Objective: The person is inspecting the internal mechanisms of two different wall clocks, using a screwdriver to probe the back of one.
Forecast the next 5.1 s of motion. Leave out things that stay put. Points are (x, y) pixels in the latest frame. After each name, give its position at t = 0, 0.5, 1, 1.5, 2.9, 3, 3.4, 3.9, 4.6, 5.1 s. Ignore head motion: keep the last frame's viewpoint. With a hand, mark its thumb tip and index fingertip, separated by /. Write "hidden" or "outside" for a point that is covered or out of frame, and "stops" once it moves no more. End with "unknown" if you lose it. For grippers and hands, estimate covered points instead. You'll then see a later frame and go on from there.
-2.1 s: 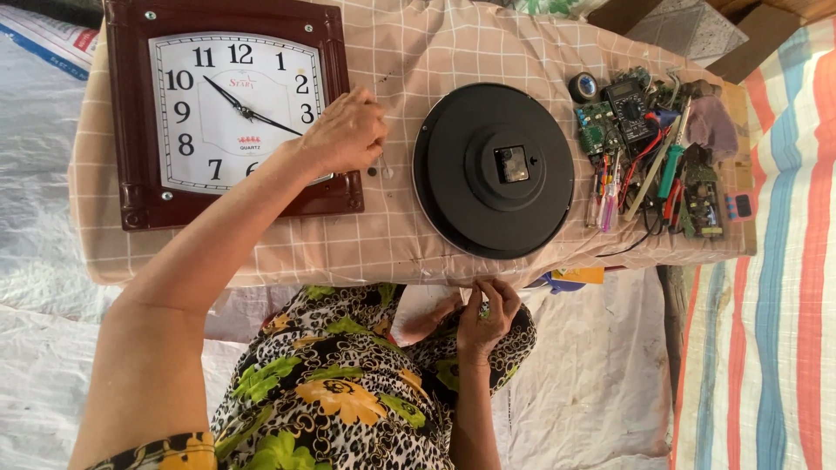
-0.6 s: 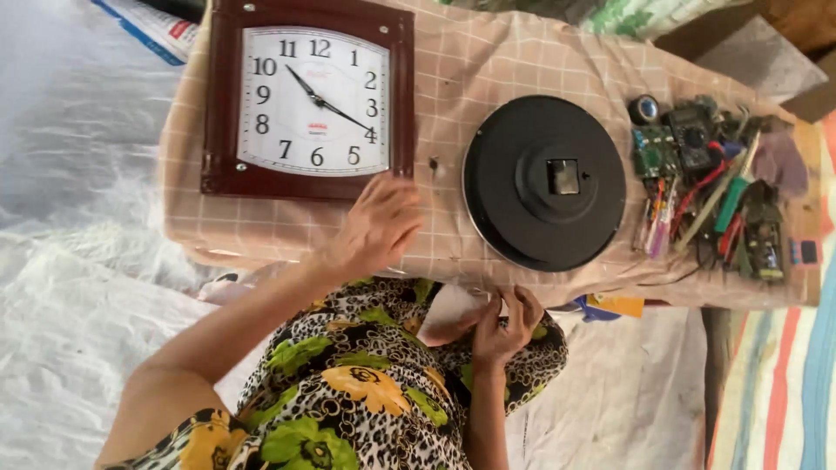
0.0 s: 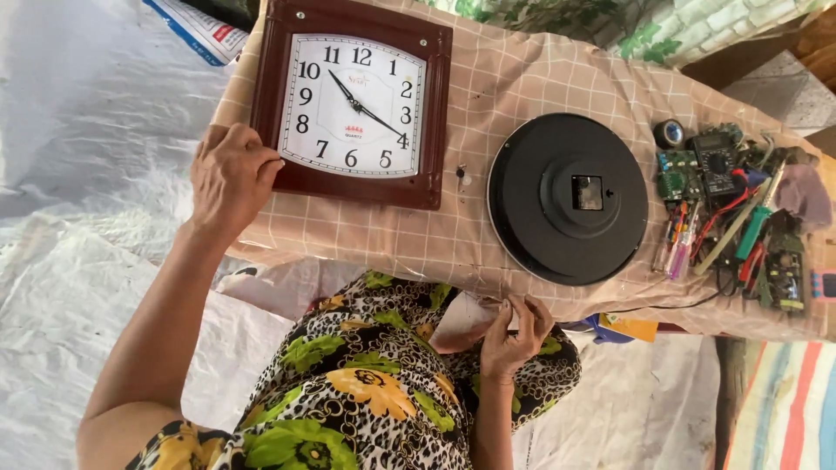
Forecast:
left hand: (279, 161)/(275, 160) (278, 153)/(268, 161) (284, 156)/(274, 165) (268, 158)/(262, 154) (488, 269)/(489, 267) (491, 278)/(494, 275) (515, 295)/(514, 291) (533, 288)/(533, 287) (515, 263)/(520, 259) (512, 270)/(520, 268)
right hand: (509, 300)/(509, 296) (512, 302)/(509, 297) (507, 306)/(506, 299) (502, 309)/(507, 300) (488, 278)/(484, 273) (494, 284)/(487, 280) (513, 297)/(504, 291) (526, 292)/(540, 278) (530, 280)/(536, 272) (524, 277)/(526, 273)

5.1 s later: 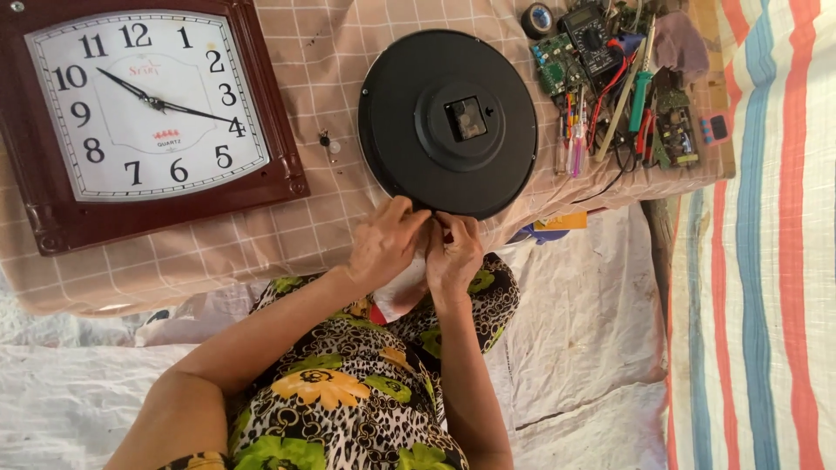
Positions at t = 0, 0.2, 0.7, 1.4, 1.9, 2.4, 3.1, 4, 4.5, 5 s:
left hand: (417, 217)/(425, 212) (421, 219)/(423, 216) (417, 226)/(422, 214) (395, 204)/(385, 190) (403, 198)/(391, 184) (415, 199)/(400, 171) (425, 211)/(419, 180) (422, 218)/(416, 179) (424, 215)/(415, 165) (424, 217)/(416, 168)
right hand: (435, 218)/(434, 214) (439, 221)/(437, 216) (436, 220)/(438, 222) (444, 223)/(441, 214) (451, 222)/(451, 211) (454, 219)/(451, 207) (459, 216)/(454, 204) (451, 213)/(447, 205) stops

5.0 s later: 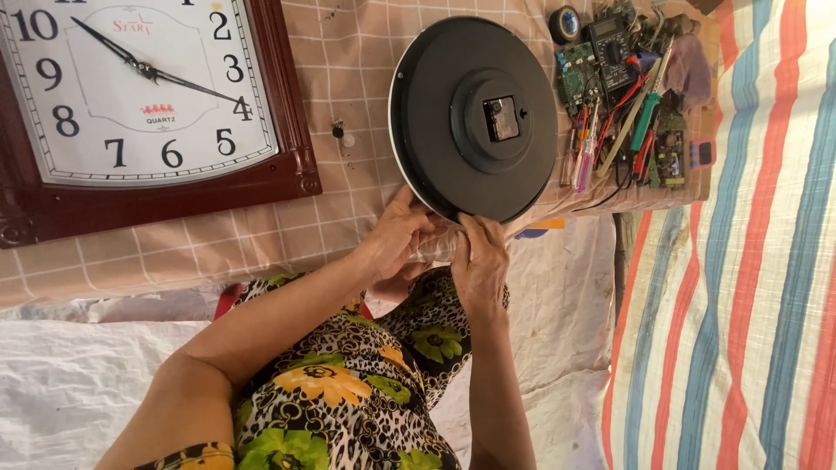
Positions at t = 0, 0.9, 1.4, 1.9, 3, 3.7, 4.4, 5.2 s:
purple-handled screwdriver: (587, 157) (587, 157) (587, 157) (587, 157) (534, 259) (521, 250) (521, 233) (518, 234)
left hand: (435, 227)/(430, 171) (433, 225)/(431, 175) (435, 207)/(431, 172) stops
right hand: (464, 231)/(458, 214) (466, 235)/(471, 213) (546, 235)/(554, 223) (576, 190)/(598, 186) (571, 283)/(567, 268) (554, 268)/(549, 253) (544, 235)/(558, 218) (524, 240)/(554, 217)

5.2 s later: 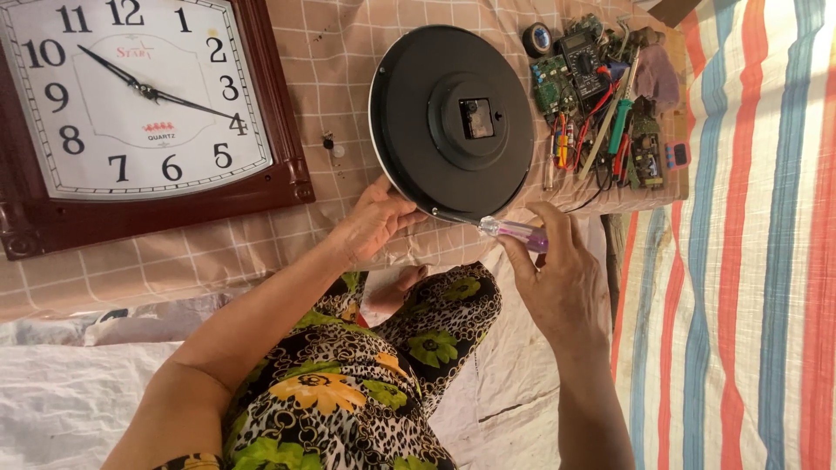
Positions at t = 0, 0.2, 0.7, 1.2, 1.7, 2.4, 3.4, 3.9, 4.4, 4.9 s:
right hand: (502, 234)/(529, 209) (501, 233)/(524, 222) (509, 244)/(526, 222) (496, 238)/(522, 214) (509, 246)/(524, 216) (503, 240)/(525, 224) (490, 238)/(518, 232) (492, 228)/(521, 230) (506, 247)/(518, 229) (502, 250)/(517, 213)

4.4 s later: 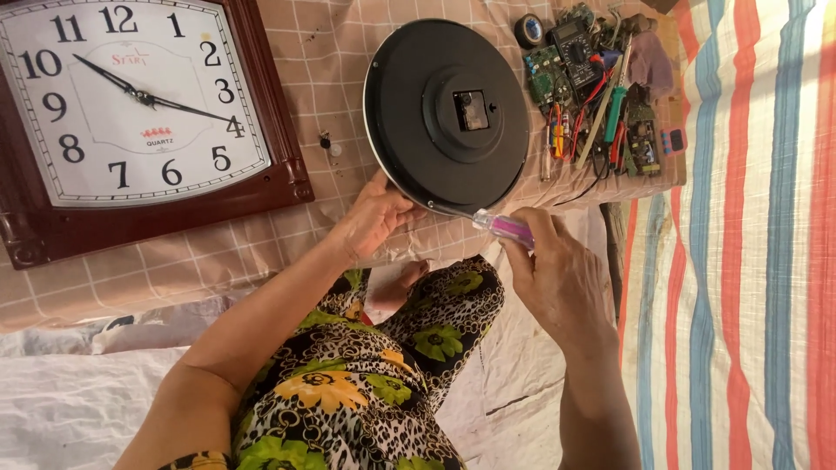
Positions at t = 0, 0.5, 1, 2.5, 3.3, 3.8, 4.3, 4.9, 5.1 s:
purple-handled screwdriver: (487, 221) (485, 219) (487, 213) (472, 214) (478, 203) (479, 199) (474, 209) (490, 209) (492, 209)
left hand: (410, 202)/(409, 161) (411, 202)/(411, 161) (410, 202)/(410, 163) (397, 202)/(401, 177) (469, 222)/(478, 202) (478, 219)/(484, 199) (477, 226)/(474, 216) (490, 224)/(497, 211) (489, 229)/(490, 211)
right hand: (504, 238)/(515, 219) (500, 241)/(513, 204) (497, 214)/(529, 190) (478, 229)/(500, 211) (487, 206)/(499, 191) (496, 209)/(500, 176) (484, 218)/(501, 195) (491, 215)/(508, 199) (506, 218)/(514, 188)

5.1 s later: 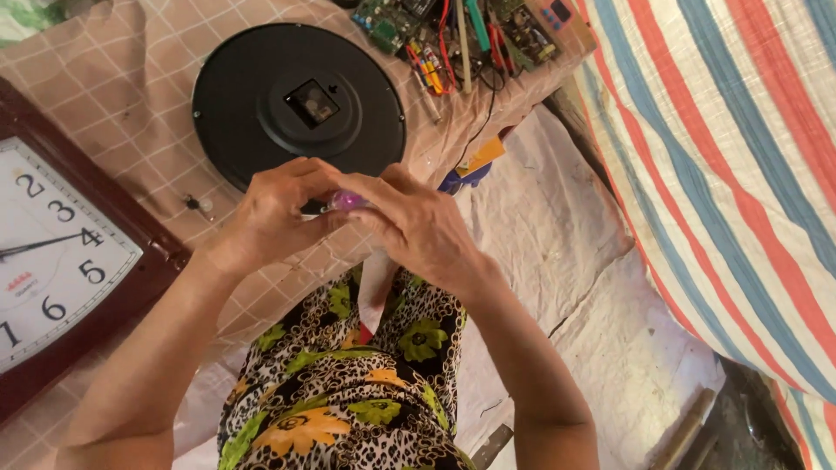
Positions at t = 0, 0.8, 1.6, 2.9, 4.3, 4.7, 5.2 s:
purple-handled screwdriver: (340, 201) (342, 207) (347, 204) (355, 180) (334, 211) (334, 199) (337, 198)
left hand: (356, 217)/(347, 200) (363, 222)/(356, 195) (361, 216)/(359, 187) (363, 193)/(365, 169) (360, 225)/(340, 204) (354, 215)/(341, 202) (353, 215)/(339, 206)
right hand: (353, 203)/(338, 172) (351, 214)/(345, 184) (438, 316)/(437, 316) (396, 325)/(394, 328) (340, 209)/(339, 189) (347, 197)/(336, 178) (329, 199)/(344, 180)

